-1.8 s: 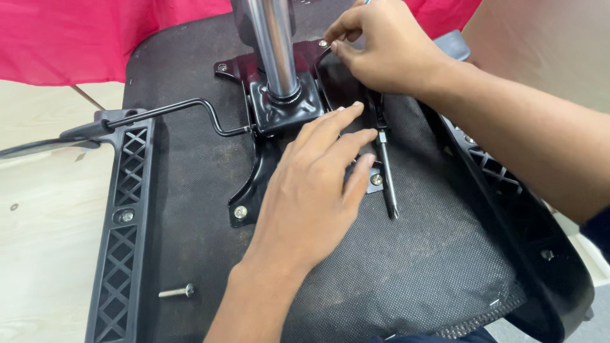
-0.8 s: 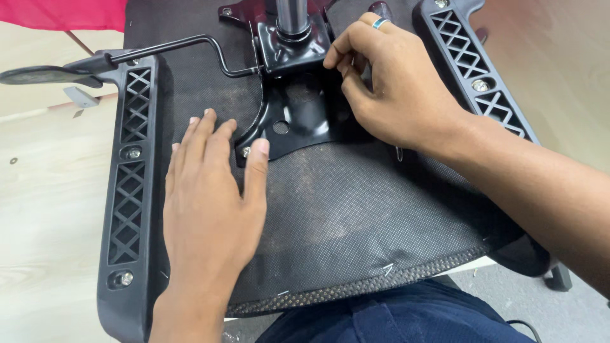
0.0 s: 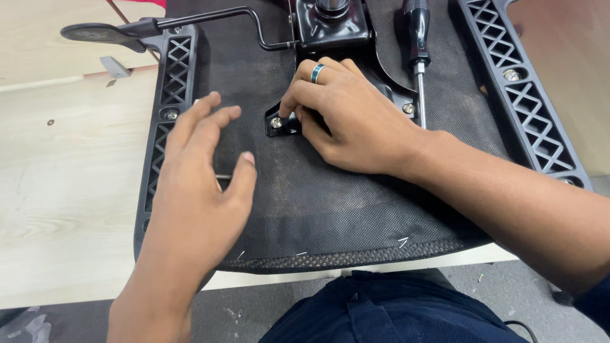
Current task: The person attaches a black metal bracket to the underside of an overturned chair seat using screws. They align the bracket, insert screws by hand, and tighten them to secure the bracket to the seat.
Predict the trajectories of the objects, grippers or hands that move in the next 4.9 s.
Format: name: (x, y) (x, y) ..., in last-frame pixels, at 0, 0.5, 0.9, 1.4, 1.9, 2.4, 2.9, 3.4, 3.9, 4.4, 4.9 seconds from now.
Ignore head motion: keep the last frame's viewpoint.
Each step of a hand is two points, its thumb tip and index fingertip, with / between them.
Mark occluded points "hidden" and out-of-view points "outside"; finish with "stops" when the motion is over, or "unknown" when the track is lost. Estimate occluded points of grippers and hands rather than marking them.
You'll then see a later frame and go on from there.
long silver screw: (223, 177) hidden hidden hidden hidden (299, 33) outside outside outside outside outside
left hand: (248, 158)/(240, 110) (251, 176)/(249, 118) (270, 146)/(243, 75) (277, 112)/(244, 41) (307, 51)/(298, 38) (287, 14)/(285, 9) outside outside outside outside outside
right hand: (303, 119)/(287, 115) (303, 116)/(287, 113) (295, 137)/(278, 116) (294, 131)/(280, 104) (313, 71)/(308, 18) (343, 13)/outside outside (381, 9)/outside (389, 5)/(374, 6) stops

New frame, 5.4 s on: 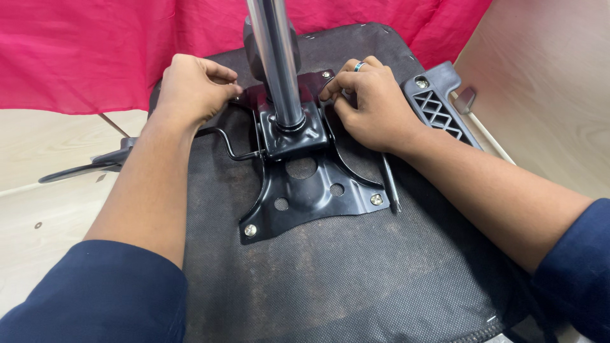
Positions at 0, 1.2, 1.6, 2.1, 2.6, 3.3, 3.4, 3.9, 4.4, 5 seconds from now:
left hand: (236, 92)/(233, 78) (231, 88)/(231, 78) (233, 85)/(222, 85) (233, 84)/(225, 77) (227, 90)/(228, 82) (232, 87)/(227, 87) (234, 85)/(225, 87) (231, 87)/(231, 84) (231, 88)/(229, 85) (232, 85)/(224, 91)

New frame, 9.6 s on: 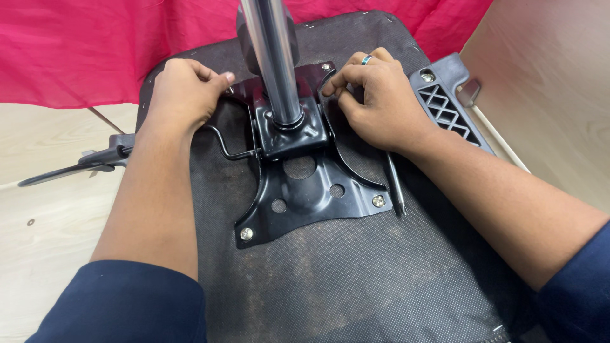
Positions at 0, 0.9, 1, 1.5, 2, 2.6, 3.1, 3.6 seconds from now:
left hand: (232, 79)/(220, 90) (228, 85)/(229, 84) (228, 85)/(231, 82) (227, 84)/(226, 84) (228, 82)/(226, 84) (229, 81)/(226, 85) (232, 80)/(224, 92) (231, 81)/(221, 88)

